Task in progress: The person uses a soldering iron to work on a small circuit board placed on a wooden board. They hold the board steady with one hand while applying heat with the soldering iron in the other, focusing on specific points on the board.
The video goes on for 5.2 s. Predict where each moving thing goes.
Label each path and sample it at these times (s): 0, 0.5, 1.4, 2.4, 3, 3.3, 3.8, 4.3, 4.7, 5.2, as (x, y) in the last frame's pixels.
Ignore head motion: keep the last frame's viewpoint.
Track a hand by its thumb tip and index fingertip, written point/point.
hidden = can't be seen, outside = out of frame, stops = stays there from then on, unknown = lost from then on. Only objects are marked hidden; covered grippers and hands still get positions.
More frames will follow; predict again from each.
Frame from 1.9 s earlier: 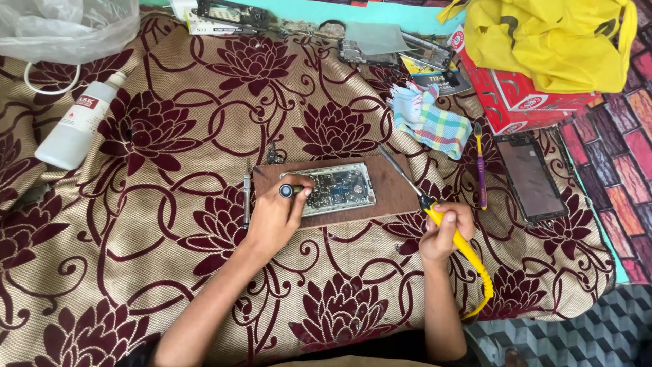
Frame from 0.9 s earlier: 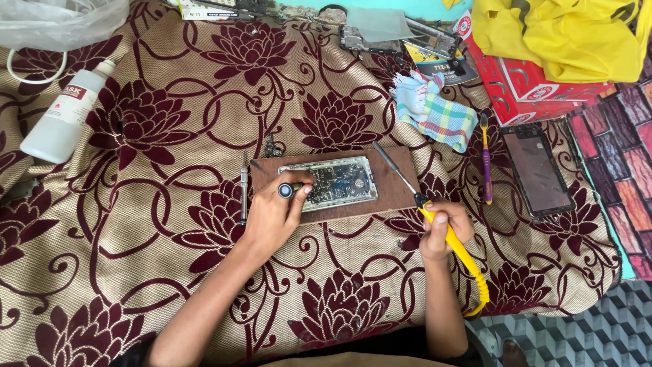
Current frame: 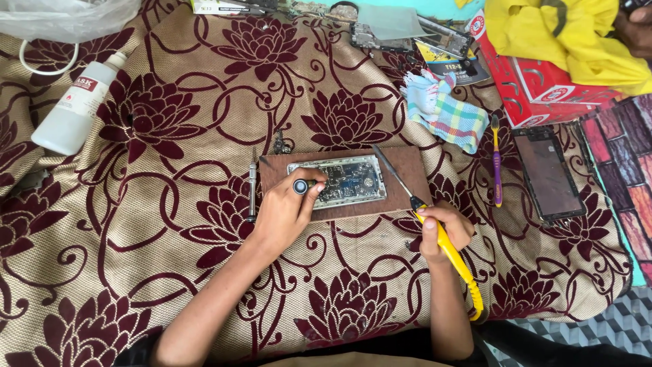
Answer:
yellow soldering iron: (427, 218) (435, 220) (432, 221) (408, 229) (407, 231) (406, 233) (409, 229) (405, 232) stops
right hand: (429, 216)/(426, 209) (448, 217)/(435, 215) (450, 214)/(432, 216) (416, 230)/(407, 226) (412, 229)/(409, 231) (408, 230)/(407, 236) (420, 229)/(412, 227) (412, 232)/(406, 232) stops

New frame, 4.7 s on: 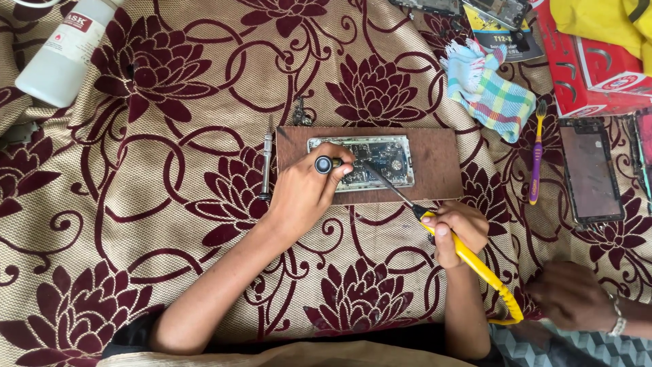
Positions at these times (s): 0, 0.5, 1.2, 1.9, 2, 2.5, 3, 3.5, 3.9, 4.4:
black and yellow precision screwdriver: (330, 163) (327, 165) (325, 164) (317, 152) (316, 151) (315, 153) (317, 154) (322, 157) (329, 167) (337, 171)
left hand: (348, 161)/(341, 160) (346, 161)/(338, 159) (347, 163)/(340, 160) (340, 157)/(330, 149) (337, 153)/(326, 148) (336, 152)/(328, 144) (340, 156)/(326, 147) (345, 162)/(333, 151) (349, 170)/(336, 160) (354, 172)/(346, 167)
right hand: (441, 225)/(432, 222) (437, 225)/(432, 226) (436, 226)/(434, 230) stops

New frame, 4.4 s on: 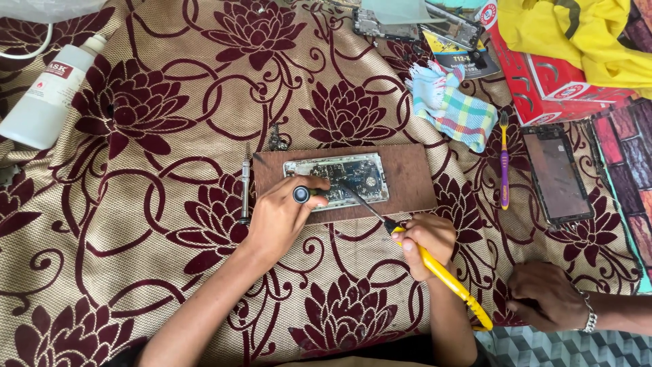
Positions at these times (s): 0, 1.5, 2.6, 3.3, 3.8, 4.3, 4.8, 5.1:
left hand: (325, 193)/(319, 188) (324, 192)/(302, 158) (322, 200)/(291, 170) (322, 198)/(296, 175) (323, 196)/(310, 182) (325, 201)/(317, 186) (327, 198)/(309, 179) (325, 198)/(310, 178)

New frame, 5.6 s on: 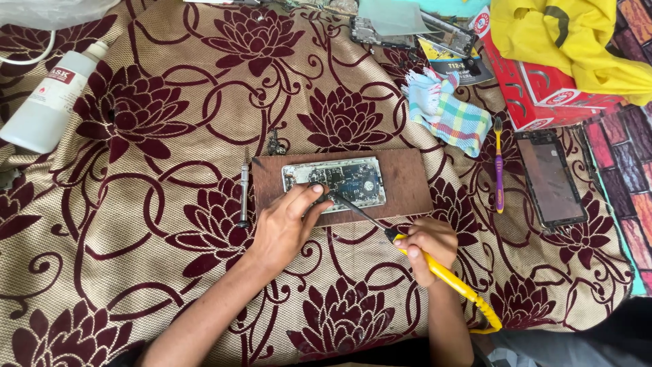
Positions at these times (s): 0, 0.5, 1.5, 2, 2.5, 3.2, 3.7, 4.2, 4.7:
black and yellow precision screwdriver: (323, 195) (325, 194) (305, 191) (318, 198) (323, 199) (328, 201) (325, 199) (324, 200) (320, 197)
left hand: (328, 201)/(315, 183) (330, 208)/(329, 191) (323, 201)/(306, 172) (326, 203)/(325, 189) (329, 205)/(327, 190) (332, 206)/(323, 192) (330, 206)/(323, 187) (330, 207)/(326, 192) (328, 204)/(321, 187)
right hand: (412, 246)/(405, 246) (414, 243)/(406, 242) (412, 243)/(405, 243) (423, 249)/(414, 250) (410, 247)/(408, 251) (406, 248)/(408, 256) stops

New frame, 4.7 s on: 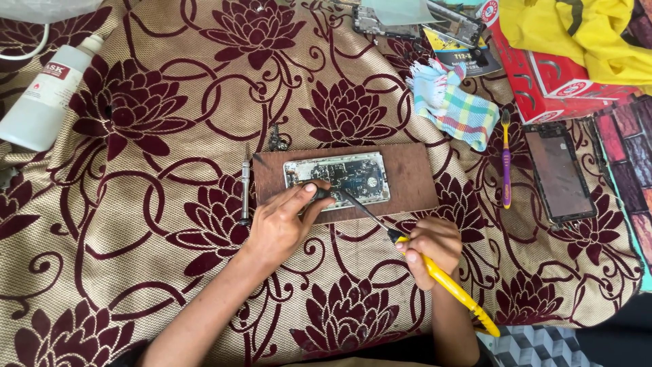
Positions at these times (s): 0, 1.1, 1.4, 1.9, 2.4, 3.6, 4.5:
yellow soldering iron: (406, 246) (456, 223) (453, 229) (443, 226) (441, 226) (436, 226) (429, 228)
left hand: (329, 201)/(321, 183) (328, 197)/(316, 177) (329, 198)/(317, 178) (330, 198)/(316, 176) (329, 195)/(316, 173) (327, 196)/(315, 173) (322, 189)/(304, 173)
right hand: (411, 248)/(413, 253) (458, 233)/(466, 207) (462, 230)/(457, 216) (445, 225)/(444, 214) (444, 223)/(442, 214) (439, 225)/(437, 216) (432, 228)/(431, 217)

